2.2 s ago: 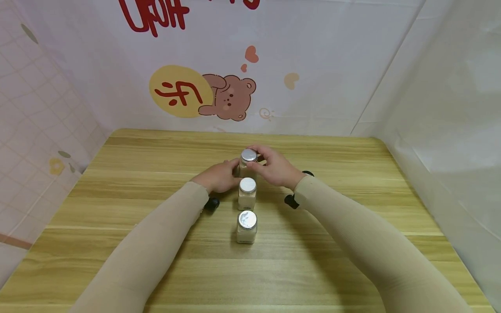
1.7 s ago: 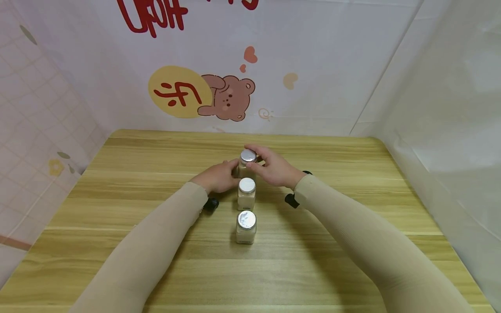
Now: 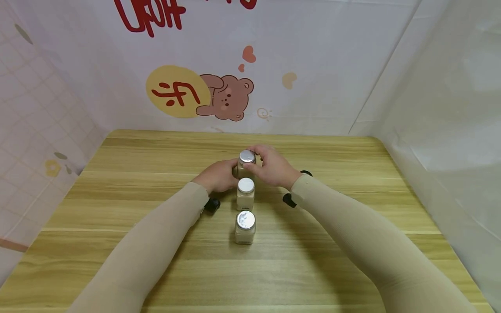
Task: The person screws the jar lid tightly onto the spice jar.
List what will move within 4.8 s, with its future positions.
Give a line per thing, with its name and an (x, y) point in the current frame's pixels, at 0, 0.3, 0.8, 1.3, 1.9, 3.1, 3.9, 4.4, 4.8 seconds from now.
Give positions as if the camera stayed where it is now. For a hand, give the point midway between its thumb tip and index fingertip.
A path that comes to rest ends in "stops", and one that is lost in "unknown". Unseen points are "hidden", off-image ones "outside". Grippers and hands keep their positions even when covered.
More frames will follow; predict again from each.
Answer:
left hand: (245, 173) (245, 173) (245, 171) (245, 172) (243, 176) (236, 193) (244, 196) (247, 197) (247, 200)
right hand: (244, 160) (243, 160) (244, 160) (243, 159) (244, 157) (286, 166) (302, 192) (304, 198) (306, 200)

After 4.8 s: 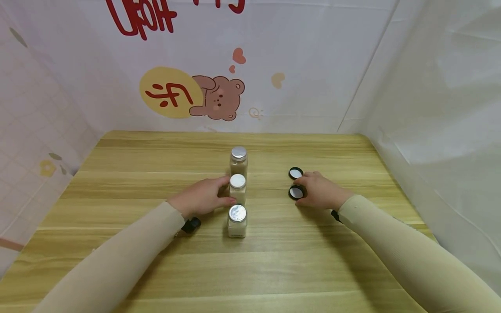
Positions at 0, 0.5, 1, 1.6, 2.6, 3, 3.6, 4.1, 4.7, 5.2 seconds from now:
black jar lid with white liner: (296, 193) (295, 193) (295, 193) (293, 192) (277, 184) (270, 184) (258, 184) stops
right hand: (297, 195) (297, 195) (297, 196) (295, 195) (279, 188) (271, 187) (258, 188) (254, 188) stops

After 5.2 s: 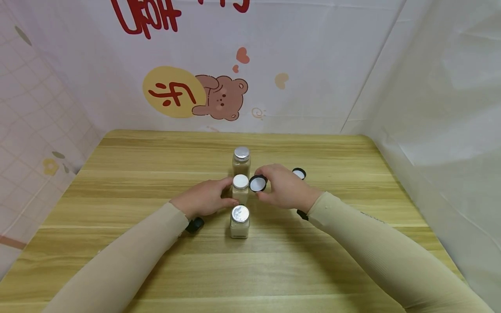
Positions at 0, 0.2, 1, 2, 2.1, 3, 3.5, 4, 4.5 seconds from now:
black jar lid with white liner: (258, 183) (257, 184) (256, 181) (250, 179) (249, 179) (244, 179) stops
right hand: (257, 188) (257, 188) (254, 186) (246, 184) (245, 184) (240, 185) stops

